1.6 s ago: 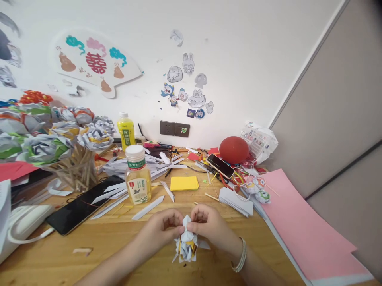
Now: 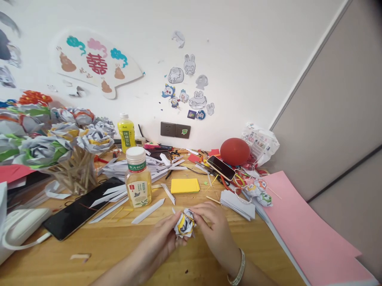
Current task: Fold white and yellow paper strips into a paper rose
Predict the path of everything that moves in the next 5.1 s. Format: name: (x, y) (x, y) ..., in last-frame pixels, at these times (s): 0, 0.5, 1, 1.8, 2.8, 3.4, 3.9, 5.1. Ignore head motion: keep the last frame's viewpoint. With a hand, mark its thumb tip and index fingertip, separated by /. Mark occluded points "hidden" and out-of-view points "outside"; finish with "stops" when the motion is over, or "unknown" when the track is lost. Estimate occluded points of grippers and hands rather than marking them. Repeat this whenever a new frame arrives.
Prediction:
white and yellow paper rose: (185, 224) (186, 228) (185, 226) (190, 227) (188, 262) (185, 271) (184, 269) (185, 232)
left hand: (184, 212)/(190, 217) (186, 218)/(194, 217) (184, 217)/(191, 219) (184, 221)/(192, 212) (193, 242)/(188, 239) (193, 248)/(187, 249) (188, 250)/(178, 246) (190, 225)/(194, 222)
right hand: (195, 214)/(188, 212) (199, 225)/(192, 212) (198, 236)/(188, 211) (196, 212)/(196, 211) (188, 244)/(193, 237) (186, 252)/(189, 240) (185, 253)/(188, 241) (193, 220)/(191, 221)

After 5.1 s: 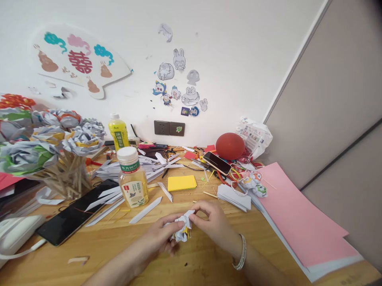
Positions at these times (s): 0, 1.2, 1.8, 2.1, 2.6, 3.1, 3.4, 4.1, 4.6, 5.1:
white and yellow paper rose: (183, 227) (181, 220) (180, 220) (176, 218) (186, 224) (181, 234) (179, 238) (177, 249) (178, 250) (184, 222)
left hand: (187, 221)/(191, 218) (178, 213)/(192, 212) (184, 229)/(185, 205) (182, 225)/(180, 208) (187, 229)/(191, 216) (187, 222)/(186, 215) (183, 221)/(182, 223) (183, 229)/(175, 235) (181, 231)/(178, 236) (181, 208)/(190, 230)
right hand: (190, 215)/(188, 217) (182, 245)/(182, 209) (184, 224)/(185, 205) (192, 210)/(189, 206) (189, 210)/(189, 203) (186, 219)/(185, 208) (183, 223)/(184, 218) (183, 231)/(183, 228) (182, 230)/(181, 232) (191, 208)/(190, 212)

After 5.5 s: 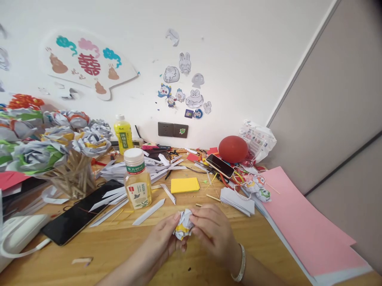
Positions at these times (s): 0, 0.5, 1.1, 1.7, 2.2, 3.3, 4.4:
white and yellow paper rose: (184, 225) (186, 225) (187, 244) (184, 253) (190, 224) (183, 233) (178, 219)
left hand: (185, 214)/(191, 222) (183, 214)/(193, 229) (186, 231)/(187, 237) (182, 234)/(175, 245) (182, 208)/(191, 230) (187, 216)/(194, 222) (178, 209)/(186, 216)
right hand: (197, 225)/(188, 216) (197, 220)/(188, 209) (188, 226)/(185, 229) (185, 233)/(186, 241) (195, 210)/(192, 215) (189, 236)/(178, 225) (194, 221)/(189, 213)

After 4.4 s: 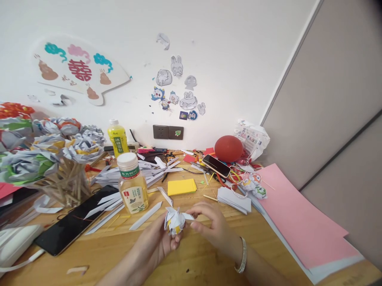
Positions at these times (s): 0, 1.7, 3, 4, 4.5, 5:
white and yellow paper rose: (175, 222) (183, 254) (188, 238) (187, 256) (186, 255) (183, 236)
left hand: (174, 211)/(182, 218) (180, 265)/(190, 230) (186, 229)/(189, 229) (186, 240)/(179, 243) (179, 242)/(178, 247) (179, 214)/(184, 219)
right hand: (190, 223)/(185, 215) (190, 224)/(187, 227) (186, 225)/(186, 222) (182, 241)/(188, 235) (184, 239)/(186, 240) (190, 222)/(185, 228)

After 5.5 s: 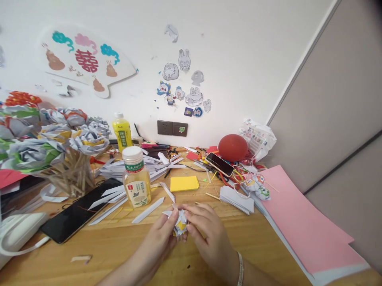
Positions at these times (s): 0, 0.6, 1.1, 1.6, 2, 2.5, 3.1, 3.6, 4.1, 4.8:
white and yellow paper rose: (180, 224) (176, 222) (186, 241) (188, 238) (188, 250) (185, 253) (185, 232) (183, 227) (179, 227) (180, 241)
left hand: (180, 208)/(186, 210) (175, 207)/(183, 205) (192, 222)/(195, 225) (191, 223)/(187, 225) (191, 228)/(185, 232) (187, 234)/(180, 243) (186, 211)/(194, 221) (190, 213)/(193, 218) (184, 216)/(191, 215) (186, 227)/(195, 213)
right hand: (190, 225)/(180, 216) (183, 239)/(178, 211) (189, 224)/(185, 221) (190, 221)/(193, 221) (187, 229)/(193, 225) (186, 236)/(189, 236) (192, 216)/(191, 213) (193, 218)/(184, 220) (195, 239)/(183, 225) (193, 256)/(181, 221)

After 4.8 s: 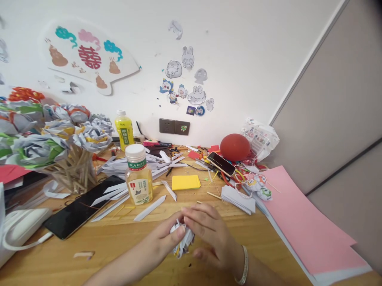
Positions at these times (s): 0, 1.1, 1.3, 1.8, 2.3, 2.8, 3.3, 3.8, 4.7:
white and yellow paper rose: (182, 239) (186, 237) (184, 247) (185, 256) (188, 251) (188, 252) (188, 253) (187, 230) (180, 220)
left hand: (189, 226)/(197, 212) (189, 218)/(190, 225) (191, 225)/(188, 227) (192, 235)/(185, 234) (189, 234)/(186, 237) (186, 234)/(183, 242) (186, 234)/(183, 244) (188, 214)/(196, 221) (186, 209)/(187, 211)
right hand: (195, 255)/(183, 219) (191, 219)/(192, 224) (188, 227)/(189, 230) (187, 238)/(188, 237) (185, 238)/(189, 237) (186, 237)/(188, 240) (185, 237)/(190, 244) (194, 217)/(194, 222) (192, 233)/(182, 217)

